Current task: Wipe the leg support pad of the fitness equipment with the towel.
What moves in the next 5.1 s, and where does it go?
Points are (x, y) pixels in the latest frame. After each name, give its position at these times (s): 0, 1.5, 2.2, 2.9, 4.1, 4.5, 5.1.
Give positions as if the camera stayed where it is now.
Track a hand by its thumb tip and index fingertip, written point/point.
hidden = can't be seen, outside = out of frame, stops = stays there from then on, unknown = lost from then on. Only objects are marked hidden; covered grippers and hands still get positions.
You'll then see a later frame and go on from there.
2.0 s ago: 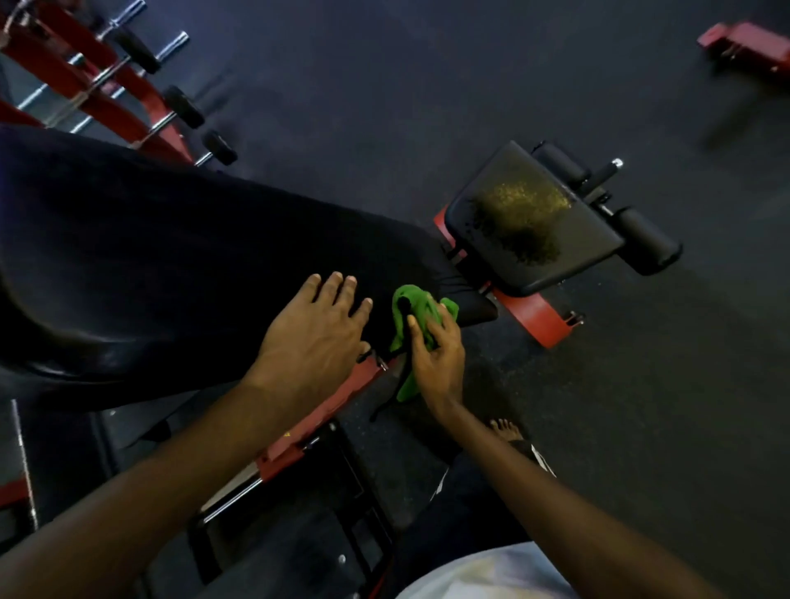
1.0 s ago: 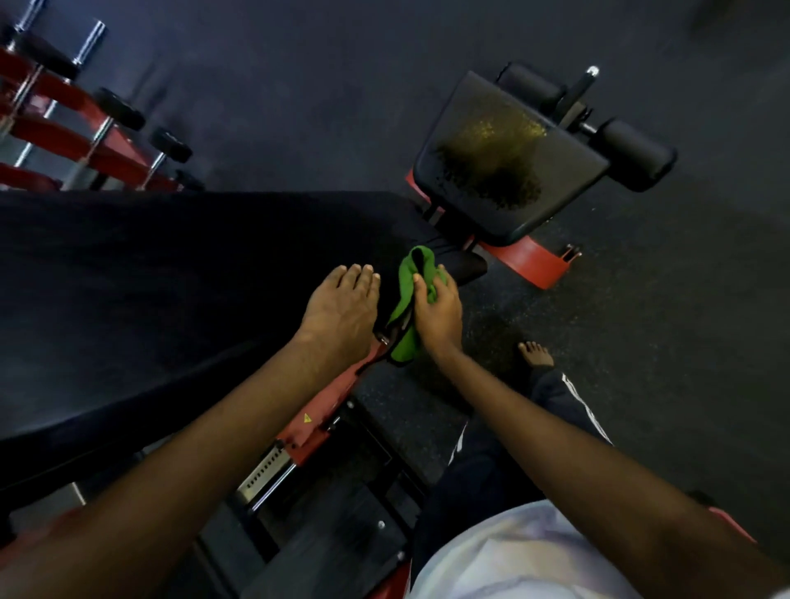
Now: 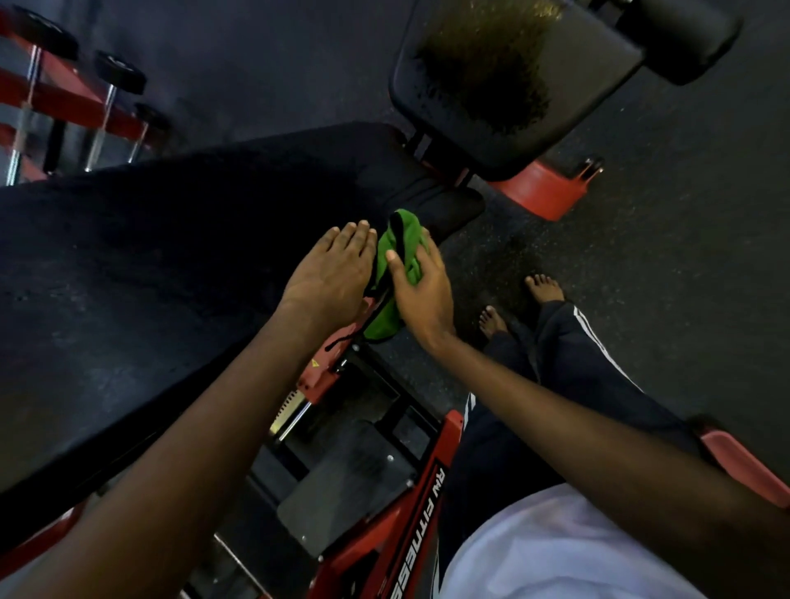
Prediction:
green towel: (396, 266) (446, 223) (449, 213) (418, 221) (347, 230) (337, 199) (178, 190)
left hand: (369, 287)/(372, 219) (414, 257)/(417, 203) (426, 254)/(421, 200) (390, 210)/(358, 179) (293, 253)/(249, 205) (261, 221)/(213, 189) outside
right hand: (391, 254)/(405, 233) (451, 212)/(457, 208) (452, 201)/(455, 200) (402, 202)/(404, 188) (314, 214)/(321, 195) (298, 187)/(313, 179) (123, 190)/(129, 167)

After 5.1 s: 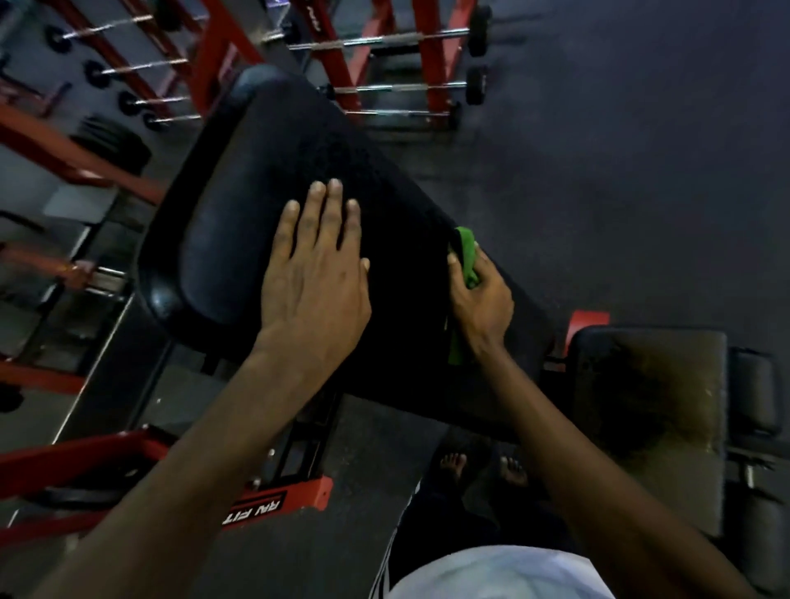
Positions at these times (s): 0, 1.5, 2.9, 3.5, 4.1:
green towel: (463, 282) (369, 191) (375, 175) (401, 185) (411, 194)
left hand: (365, 251)/(342, 182) (307, 253)/(269, 177) (310, 262)/(285, 195) (324, 250)/(290, 193) (320, 248)/(287, 190)
right hand: (449, 255)/(461, 241) (333, 176)/(339, 133) (347, 145)/(353, 122) (378, 152)/(377, 138) (390, 173)/(389, 147)

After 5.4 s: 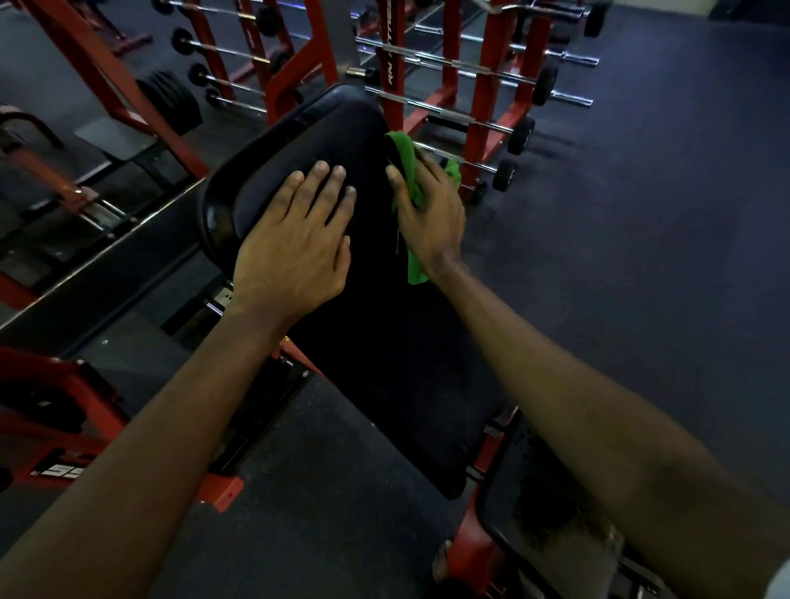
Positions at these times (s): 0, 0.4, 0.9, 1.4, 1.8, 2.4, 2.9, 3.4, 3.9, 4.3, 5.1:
green towel: (415, 195) (438, 232) (434, 217) (401, 151) (434, 208) (455, 256) (458, 275) (451, 255) (460, 278) (484, 332) (487, 347)
left hand: (342, 232)/(340, 178) (342, 226)/(341, 176) (362, 191)/(360, 130) (374, 180)/(362, 129) (393, 177)/(387, 128) (402, 192)/(407, 154) (404, 198)/(409, 161) (432, 214)/(433, 190) (443, 238)/(432, 221) (446, 238)/(437, 219) (454, 261)/(444, 247)
right hand: (400, 175)/(406, 158) (424, 200)/(425, 194) (416, 215)/(420, 196) (397, 146)/(391, 133) (421, 197)/(416, 185) (441, 242)/(436, 235) (448, 270)/(445, 261) (443, 254)/(441, 245) (449, 274)/(448, 264) (478, 316)/(475, 316) (488, 328)/(484, 330)

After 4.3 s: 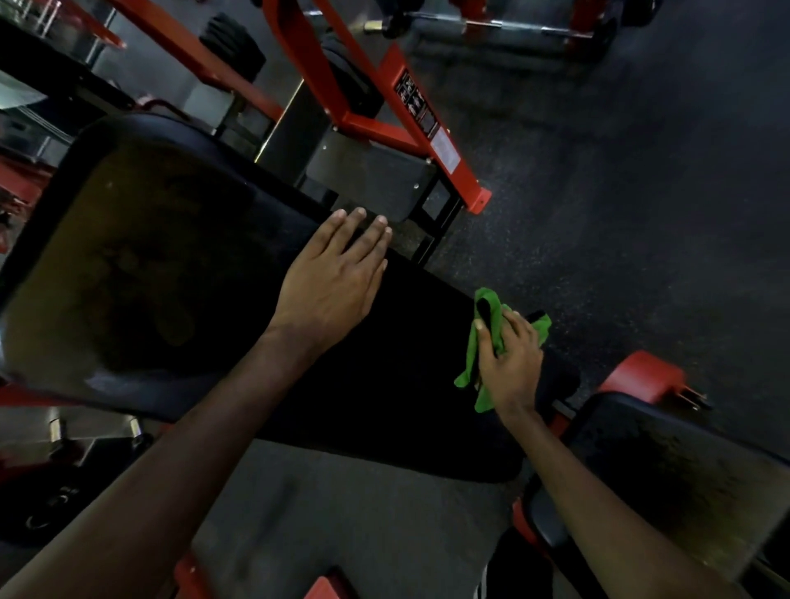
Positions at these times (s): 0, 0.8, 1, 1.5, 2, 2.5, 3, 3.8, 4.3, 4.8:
green towel: (494, 340) (509, 352) (483, 334) (515, 358) (511, 362) (545, 385) (522, 386) (496, 419) (553, 400) (523, 419)
left hand: (379, 255)/(376, 219) (411, 273)/(408, 245) (428, 295)/(429, 264) (455, 313)/(460, 274) (486, 338)/(495, 299) (495, 342)/(503, 303) (506, 347)/(515, 310) (516, 356)/(531, 321) stops
right hand: (479, 324)/(489, 313) (506, 330)/(513, 323) (466, 317)/(479, 304) (511, 345)/(521, 337) (502, 348)/(514, 333) (546, 362)/(554, 360) (521, 372)/(532, 359) (490, 408)/(503, 393) (561, 388)/(554, 390) (528, 406)/(535, 400)

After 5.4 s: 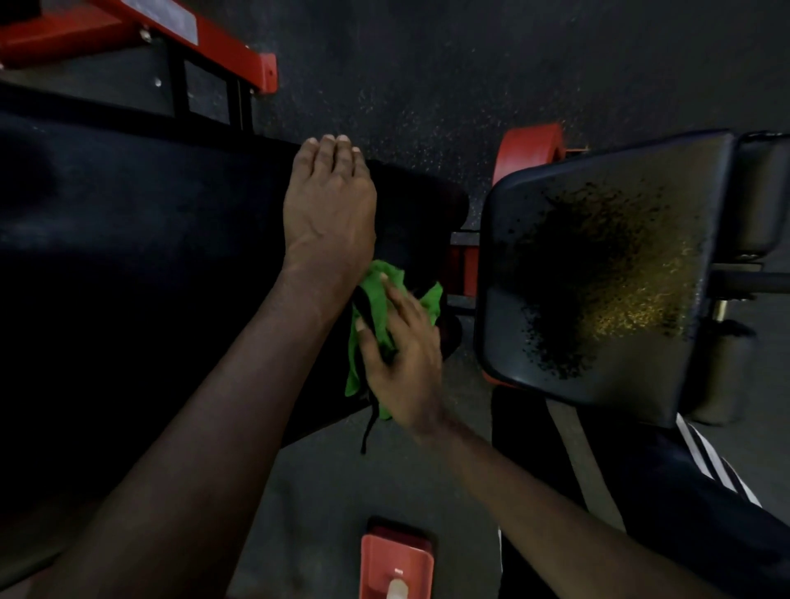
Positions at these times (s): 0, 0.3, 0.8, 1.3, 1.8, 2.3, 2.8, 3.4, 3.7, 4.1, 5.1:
green towel: (386, 324) (422, 279) (393, 363) (419, 331) (416, 271) (443, 226) (437, 313) (391, 305) (324, 295) (219, 281) outside
left hand: (362, 193)/(349, 129) (362, 194)/(351, 129) (364, 199)/(349, 132) (372, 202)/(350, 138) (372, 198)/(354, 134) (393, 232)/(385, 152) (394, 231)/(388, 155) (291, 252)/(269, 168) (203, 257)/(145, 156) (66, 321)/outside outside
right hand: (364, 324)/(374, 289) (417, 260)/(423, 245) (379, 363)/(386, 331) (393, 317)/(402, 293) (414, 247)/(423, 228) (447, 208)/(445, 221) (438, 279)/(445, 271) (369, 293)/(384, 253) (296, 287)/(302, 235) (186, 294)/(157, 218) outside

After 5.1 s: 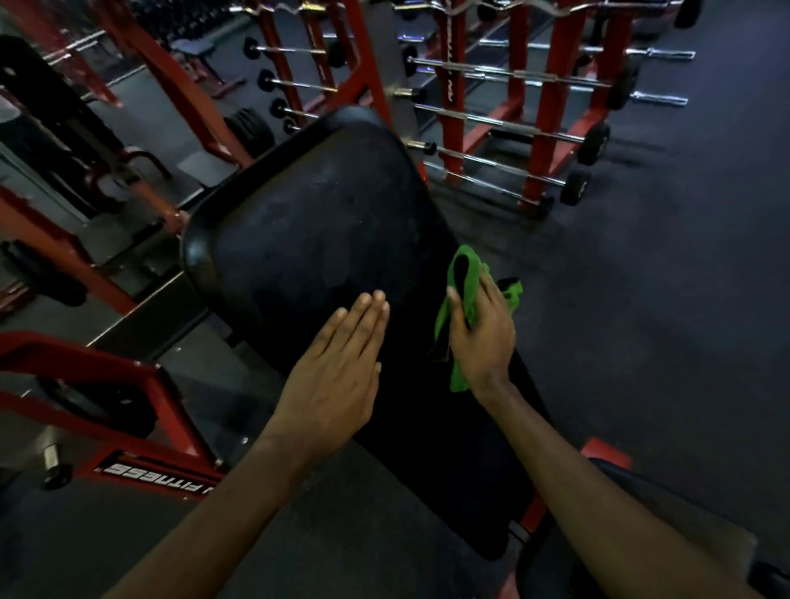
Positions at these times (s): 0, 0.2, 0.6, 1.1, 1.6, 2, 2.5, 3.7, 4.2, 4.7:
green towel: (469, 306) (443, 257) (318, 224) (308, 185) (368, 143) (326, 203) (355, 216) (369, 195) (329, 202) (290, 217)
left hand: (373, 356)/(374, 299) (345, 347)/(342, 286) (292, 335)/(251, 265) (276, 339)/(244, 270) (276, 344)/(242, 275) (279, 344)/(243, 275) (287, 336)/(247, 267) (288, 333)/(257, 264) (282, 331)/(257, 267) (263, 334)/(233, 267)
right hand: (451, 279)/(461, 258) (411, 226)/(422, 202) (296, 251)/(292, 213) (269, 199)/(285, 152) (337, 120)/(355, 102) (305, 192)/(314, 150) (332, 234)/(408, 161) (352, 225)/(357, 168) (294, 243)/(318, 175) (263, 263)/(288, 208)

